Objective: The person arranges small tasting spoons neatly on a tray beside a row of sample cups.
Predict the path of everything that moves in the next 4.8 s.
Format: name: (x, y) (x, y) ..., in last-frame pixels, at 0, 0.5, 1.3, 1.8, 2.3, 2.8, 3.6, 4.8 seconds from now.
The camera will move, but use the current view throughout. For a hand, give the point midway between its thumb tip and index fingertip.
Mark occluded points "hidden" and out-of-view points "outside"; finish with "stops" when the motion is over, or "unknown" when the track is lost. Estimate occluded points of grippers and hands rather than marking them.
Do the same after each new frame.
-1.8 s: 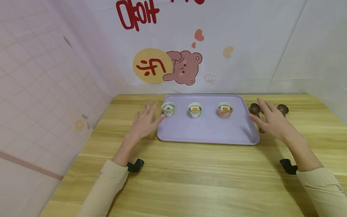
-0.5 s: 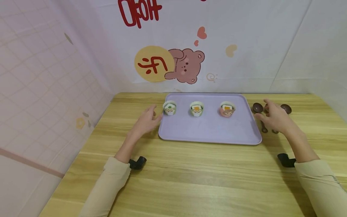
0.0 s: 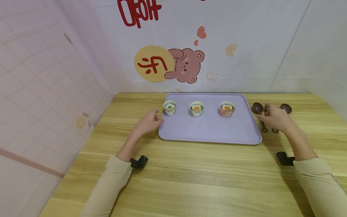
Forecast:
brown plastic spoon: (260, 116) (260, 116) (260, 116) (257, 116) (259, 111) (256, 104) (247, 97) (219, 96)
right hand: (264, 110) (263, 113) (262, 119) (261, 120) (263, 114) (258, 109) (249, 102) (221, 101)

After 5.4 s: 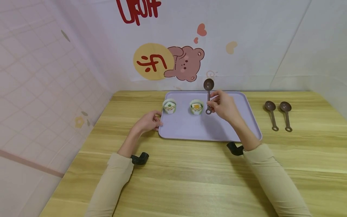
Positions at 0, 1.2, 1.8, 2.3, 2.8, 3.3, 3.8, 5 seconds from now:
brown plastic spoon: (209, 95) (189, 98) (182, 101) (180, 104) (180, 107) stops
right hand: (210, 100) (189, 103) (183, 106) (180, 110) (180, 112) (180, 113) (181, 112) (184, 103)

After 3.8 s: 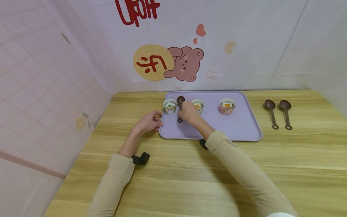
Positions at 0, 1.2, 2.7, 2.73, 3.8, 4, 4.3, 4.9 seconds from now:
right hand: (181, 112) (184, 104) (208, 99) (209, 99) (233, 99) (236, 99) (242, 100) (255, 100)

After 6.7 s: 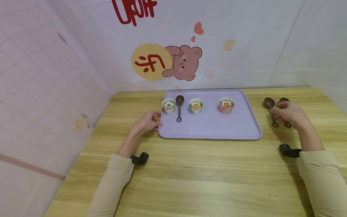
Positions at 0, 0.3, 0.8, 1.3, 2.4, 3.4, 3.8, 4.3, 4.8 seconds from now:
brown plastic spoon: (272, 111) (271, 111) hidden hidden (267, 100) (255, 94) (249, 93) (239, 93) (234, 94)

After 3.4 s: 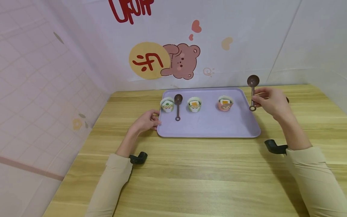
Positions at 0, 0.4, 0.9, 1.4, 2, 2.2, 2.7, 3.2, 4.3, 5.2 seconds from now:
brown plastic spoon: (253, 92) (247, 91) (238, 92) (233, 93) (220, 96) (216, 97) (210, 99) (208, 102) (206, 106) (206, 106)
right hand: (254, 96) (248, 95) (239, 95) (234, 96) (222, 100) (218, 100) (212, 102) (210, 106) stops

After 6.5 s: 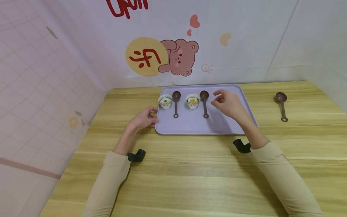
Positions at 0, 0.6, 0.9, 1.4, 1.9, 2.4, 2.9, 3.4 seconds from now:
right hand: (214, 99) (220, 97) (225, 95) (235, 90) (247, 85) (260, 84) (266, 84) (272, 86)

